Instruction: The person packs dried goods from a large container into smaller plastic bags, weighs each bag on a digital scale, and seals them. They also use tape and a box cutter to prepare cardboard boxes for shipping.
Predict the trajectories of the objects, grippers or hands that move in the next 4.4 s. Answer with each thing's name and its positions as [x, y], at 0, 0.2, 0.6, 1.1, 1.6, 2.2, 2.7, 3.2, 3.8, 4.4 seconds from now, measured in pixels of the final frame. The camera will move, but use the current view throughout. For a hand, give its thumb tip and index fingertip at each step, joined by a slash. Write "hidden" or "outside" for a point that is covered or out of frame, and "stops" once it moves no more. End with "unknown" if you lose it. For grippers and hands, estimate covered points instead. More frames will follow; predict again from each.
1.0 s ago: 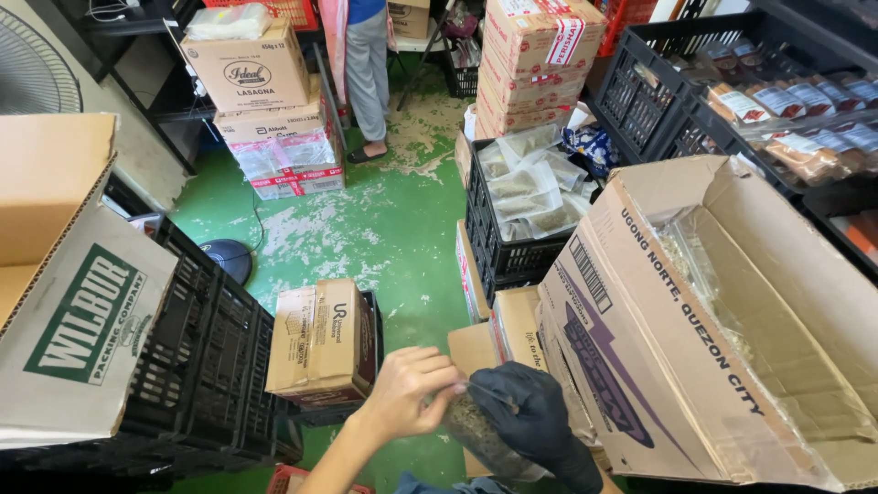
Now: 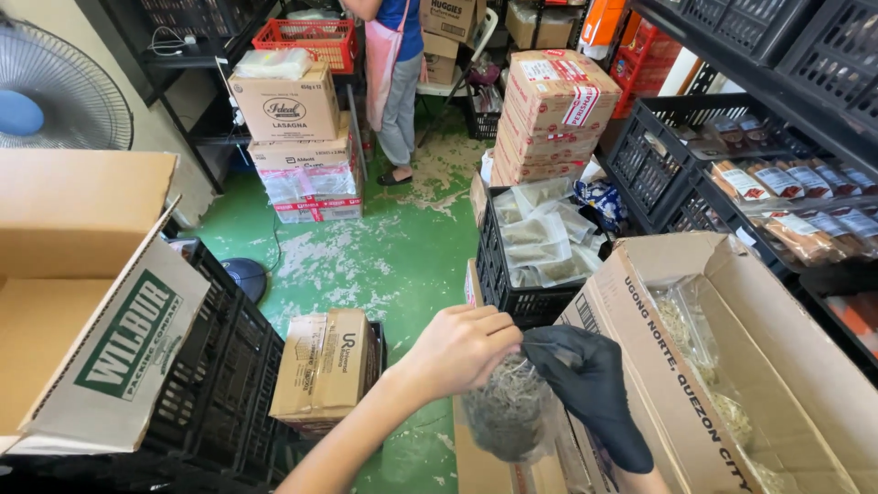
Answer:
clear zip bag filled with dried herbs: [505, 408] [502, 408] [498, 388] [474, 385] [636, 316] [780, 395] [669, 384] [667, 371] [680, 355] [680, 355]
left hand: [518, 347]/[506, 348] [500, 350]/[493, 357] [443, 342]/[432, 347] [429, 366]/[481, 389] [617, 326]/[613, 249] [786, 273]/[751, 308] [705, 374]/[694, 351] [670, 344]/[665, 327] [867, 478]/[861, 476] outside
right hand: [528, 348]/[524, 340] [516, 350]/[511, 345] [520, 340]/[519, 337] [497, 377]/[490, 368] [718, 457]/[739, 373] [788, 371]/[828, 420] [729, 395]/[739, 364] [652, 423]/[646, 392] outside outside

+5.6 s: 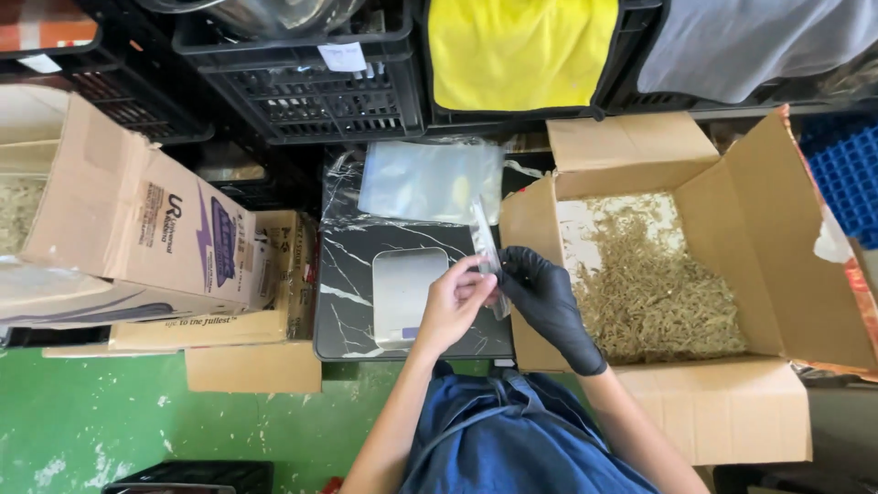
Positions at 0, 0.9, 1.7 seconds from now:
empty clear plastic zip bag: [486, 254] [493, 247] [541, 239]
left hand: [493, 282]/[488, 260] [518, 276]/[511, 288] [553, 330]/[551, 326]
right hand: [493, 271]/[494, 253] [531, 255]/[529, 258] [549, 269]/[556, 227]

